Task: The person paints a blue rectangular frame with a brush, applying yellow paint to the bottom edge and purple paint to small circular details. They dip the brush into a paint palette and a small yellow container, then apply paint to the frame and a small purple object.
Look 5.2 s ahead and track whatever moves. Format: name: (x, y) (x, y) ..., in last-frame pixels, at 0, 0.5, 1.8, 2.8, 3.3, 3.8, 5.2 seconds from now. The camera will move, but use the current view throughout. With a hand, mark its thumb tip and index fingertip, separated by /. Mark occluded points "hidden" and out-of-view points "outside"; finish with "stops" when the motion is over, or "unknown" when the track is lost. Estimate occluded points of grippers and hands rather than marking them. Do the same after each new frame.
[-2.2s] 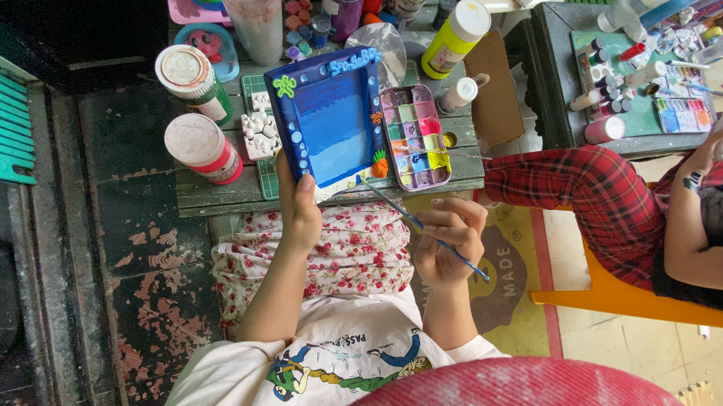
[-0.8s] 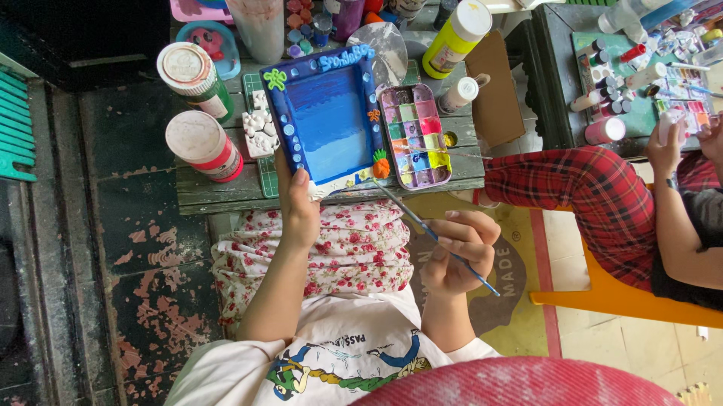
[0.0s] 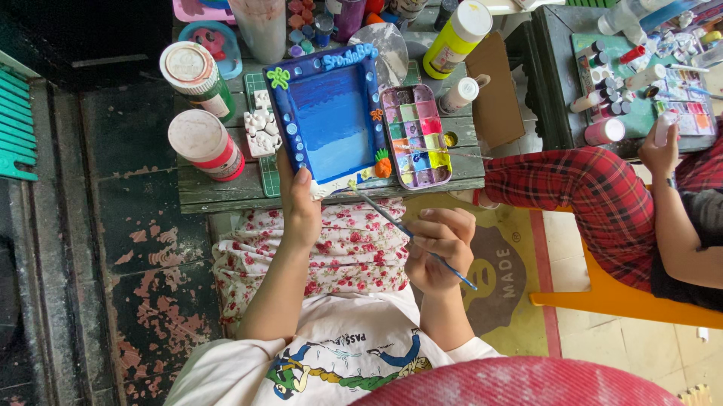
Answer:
thin blue paintbrush: (416, 239) (414, 239) (406, 238) (407, 238) (411, 236) (412, 227) (471, 218)
left hand: (302, 169)/(294, 134) (310, 166)/(304, 134) (309, 167)/(304, 136) (309, 167)/(303, 136) (308, 167)/(301, 137) (308, 166)/(298, 137) (295, 157)/(336, 135)
right hand: (416, 235)/(428, 241) (416, 239)/(429, 245) (405, 233)/(416, 240) (408, 233)/(417, 239) (410, 231)/(420, 238) (418, 227)/(425, 231) (494, 234)/(496, 228)

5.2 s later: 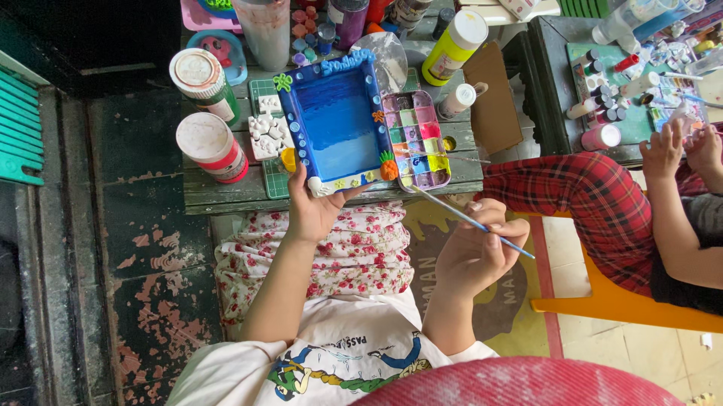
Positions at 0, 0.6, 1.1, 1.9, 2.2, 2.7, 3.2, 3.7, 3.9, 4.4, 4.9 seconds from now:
blue SpongeBob picture frame: (337, 123) (342, 122) (349, 134) (269, 141) (237, 156) (335, 141) (349, 133) stops
thin blue paintbrush: (470, 220) (496, 182) (436, 131) (482, 178) (487, 172) (469, 159) (468, 154) (452, 147) (451, 144) (453, 142) (459, 154)
left hand: (297, 161)/(338, 140) (297, 152)/(342, 129) (298, 153)/(349, 133) (216, 179)/(262, 139) (187, 209)/(225, 161) (284, 163)/(324, 144) (299, 148)/(337, 137) (302, 152)/(339, 142) (300, 152)/(338, 142) (302, 148)/(340, 138) (302, 146)/(341, 136)
right hand: (493, 236)/(495, 230) (512, 199)/(510, 196) (454, 150)/(449, 152) (502, 193)/(501, 190) (510, 195)/(506, 188) (484, 167)/(478, 162) (489, 156)/(484, 156) (461, 149)/(459, 148) (461, 147)/(460, 145) (462, 142)/(464, 145) (471, 161)/(468, 157)

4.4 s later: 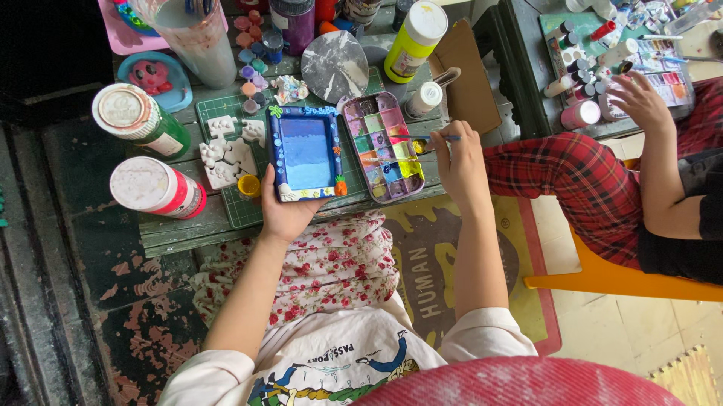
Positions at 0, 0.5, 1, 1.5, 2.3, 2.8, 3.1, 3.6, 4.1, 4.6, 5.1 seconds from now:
blue SpongeBob picture frame: (306, 155) (305, 154) (308, 158) (316, 169) (304, 165) stops
thin blue paintbrush: (426, 138) (434, 150) (431, 149) (431, 150) (420, 153) (433, 153) (290, 190) (257, 171) (244, 185) (252, 180) (218, 159)
purple paint bottle with grey cap: (294, 23) (294, 23) (294, 23) (294, 23) (294, 23) (294, 23) (294, 23) (298, 17) (308, 0) (309, 184) (329, 30)
left hand: (267, 162)/(309, 144) (268, 159)/(309, 142) (276, 159)/(318, 145) (286, 185)/(295, 174) (279, 188)/(272, 169) (305, 218)/(301, 190) (306, 185)/(338, 173) (279, 180)/(286, 201) (287, 188)/(289, 192) (285, 201)/(280, 151) (251, 162)/(260, 157)
right hand: (435, 137)/(438, 140) (446, 156)/(443, 152) (440, 156)/(443, 152) (438, 158)/(441, 154) (436, 159)/(435, 153) (445, 170)/(451, 170) (322, 223)/(321, 217) (318, 30)/outside (326, 27)/outside (339, 170)/(349, 141) (340, 47)/outside

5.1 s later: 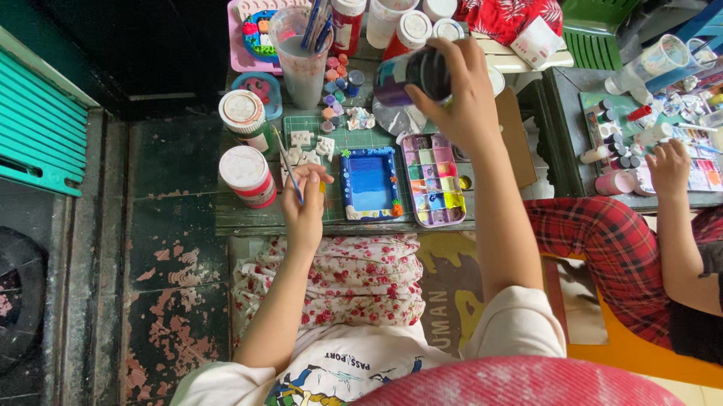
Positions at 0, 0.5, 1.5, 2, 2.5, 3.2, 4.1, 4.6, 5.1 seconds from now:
thin blue paintbrush: (288, 167) (299, 164) (296, 173) (320, 162) (349, 183) (324, 213) (356, 196) (338, 186) (384, 215)
purple paint bottle with grey cap: (411, 77) (373, 48) (369, 57) stops
strip of small pastel paint pots: (330, 94) (330, 94) (333, 94) (378, 145) (392, 194) (383, 205) (374, 213) (371, 212) (375, 208)
left hand: (315, 175)/(322, 171) (319, 170)/(328, 167) (316, 181)/(326, 180) (350, 171)/(350, 157) (378, 206)/(378, 190) (358, 211)/(355, 196) (379, 217)/(371, 189) (367, 203)/(368, 187) (368, 213)/(370, 188)
right hand: (411, 92)/(435, 43) (381, 64)/(357, 17) (330, 106)/(342, 104) (362, 177)/(373, 175) (396, 206)/(391, 192) (387, 222)/(383, 201) (391, 198)/(383, 189) (379, 209)/(374, 195) (379, 208)/(377, 194)

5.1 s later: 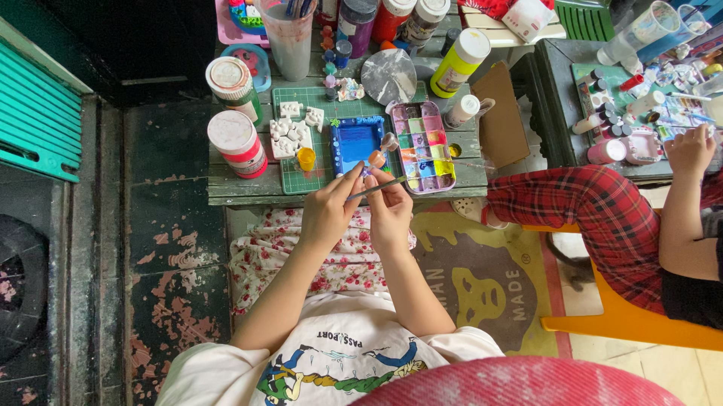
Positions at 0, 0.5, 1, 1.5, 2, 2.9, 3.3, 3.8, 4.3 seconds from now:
thin blue paintbrush: (376, 188) (380, 186) (345, 156) (328, 161) (348, 178) (404, 184) (499, 210) (491, 193) (464, 202)
strip of small pastel paint pots: (366, 177) (369, 173) (367, 182) (370, 184) (364, 174) (345, 160) (339, 168) (326, 164) (350, 174)
left hand: (361, 187)/(362, 162) (366, 182)/(364, 160) (351, 166)/(353, 178) (347, 169)/(358, 176) (344, 197)/(364, 207) (340, 197)/(360, 192) (334, 195)/(339, 192) (324, 187)/(325, 166) (344, 189)/(348, 175)
right hand: (372, 183)/(370, 170) (373, 177)/(374, 167) (383, 178)/(374, 165) (385, 178)/(372, 166) (376, 173)/(366, 162) (394, 192)/(408, 176) (495, 197)/(492, 185) (501, 197)/(495, 191) (481, 212)/(483, 211)

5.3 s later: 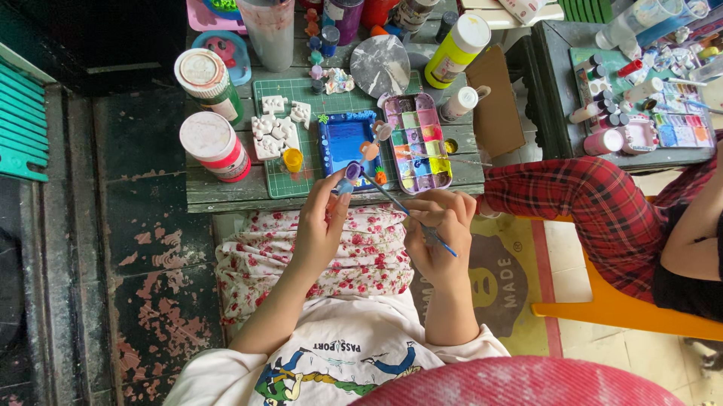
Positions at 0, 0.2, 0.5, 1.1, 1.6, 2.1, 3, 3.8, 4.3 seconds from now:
thin blue paintbrush: (407, 212) (404, 211) (411, 211) (435, 209) (499, 197) (473, 173) (481, 164) (464, 194) (445, 190)
strip of small pastel paint pots: (350, 177) (349, 177) (348, 176) (345, 176) (314, 170) (291, 171) (282, 178) stops
left hand: (348, 197)/(345, 170) (347, 197)/(344, 172) (346, 197)/(343, 173) (344, 196)/(339, 173) (313, 187)/(309, 166) (289, 185)/(290, 169) (279, 190)/(283, 175) stops
right hand: (414, 215)/(422, 215) (410, 213)/(419, 214) (420, 212)/(426, 213) (444, 211)/(451, 212) (514, 205)/(511, 205) (485, 177)/(484, 177) (491, 165)/(489, 163) (472, 197)/(472, 195) (451, 195)/(452, 191)

